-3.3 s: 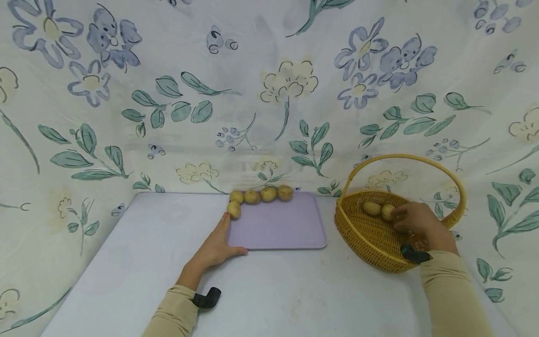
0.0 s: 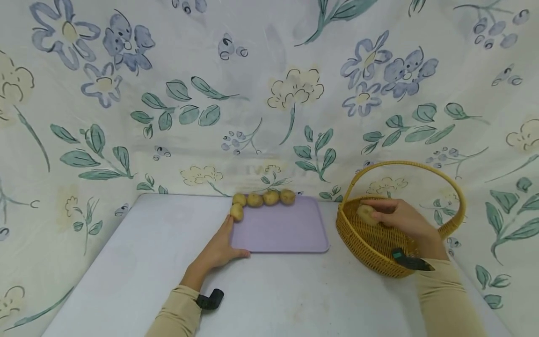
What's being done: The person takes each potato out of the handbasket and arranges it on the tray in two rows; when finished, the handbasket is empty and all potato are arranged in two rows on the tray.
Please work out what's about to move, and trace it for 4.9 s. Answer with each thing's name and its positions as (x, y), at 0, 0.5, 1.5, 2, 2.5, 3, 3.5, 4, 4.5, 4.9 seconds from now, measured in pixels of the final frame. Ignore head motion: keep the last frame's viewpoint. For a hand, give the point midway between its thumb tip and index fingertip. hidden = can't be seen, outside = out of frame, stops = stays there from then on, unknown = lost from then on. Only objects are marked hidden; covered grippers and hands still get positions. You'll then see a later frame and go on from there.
small yellow potato: (367, 214) (337, 208) (300, 205) (283, 204) (265, 206) (253, 208) stops
right hand: (360, 209) (332, 205) (291, 201) (274, 201) (256, 203) (242, 206) (238, 209) (241, 208) (242, 209) (248, 206)

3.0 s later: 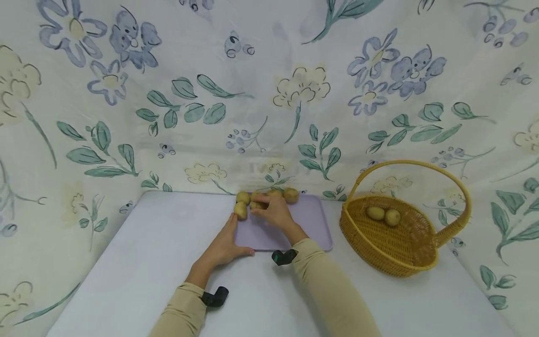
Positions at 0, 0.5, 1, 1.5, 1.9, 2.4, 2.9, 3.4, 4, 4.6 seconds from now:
right hand: (246, 205) (243, 207) (245, 207) (246, 207) (252, 205) (268, 201) (300, 203) (348, 210) (381, 212) (381, 211)

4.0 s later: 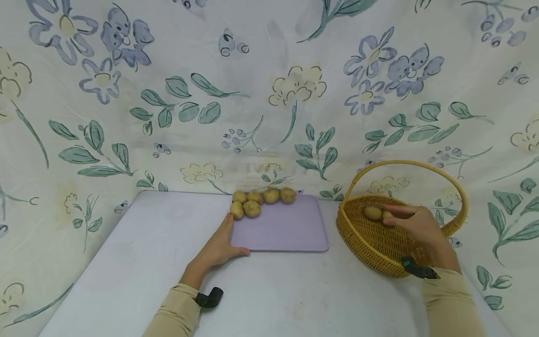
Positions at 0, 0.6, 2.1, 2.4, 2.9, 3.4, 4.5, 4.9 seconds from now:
small yellow potato: (388, 217) (390, 217) (388, 217) (388, 218) (390, 211) (391, 203) (323, 204) (313, 201)
right hand: (378, 212) (378, 211) (377, 214) (376, 215) (380, 207) (383, 199) (316, 203) (306, 201)

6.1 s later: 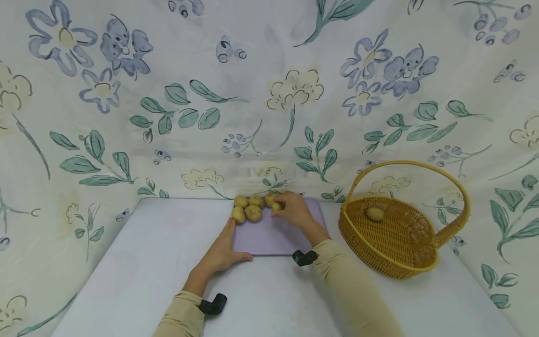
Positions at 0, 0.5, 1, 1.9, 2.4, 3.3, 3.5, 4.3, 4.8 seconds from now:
right hand: (267, 207) (262, 208) (259, 208) (259, 209) (285, 200) (365, 206) (368, 205) (365, 209) (364, 213)

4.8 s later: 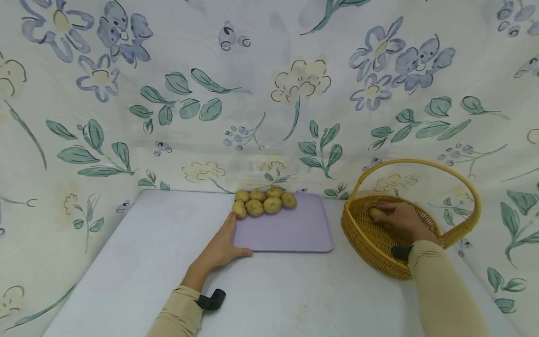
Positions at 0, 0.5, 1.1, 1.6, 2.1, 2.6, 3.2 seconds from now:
small oval yellow potato: (377, 214) (381, 214) (384, 209) (370, 213) (323, 218) (296, 215) (286, 212)
right hand: (368, 211) (372, 211) (374, 207) (361, 211) (316, 218) (288, 216) (277, 213)

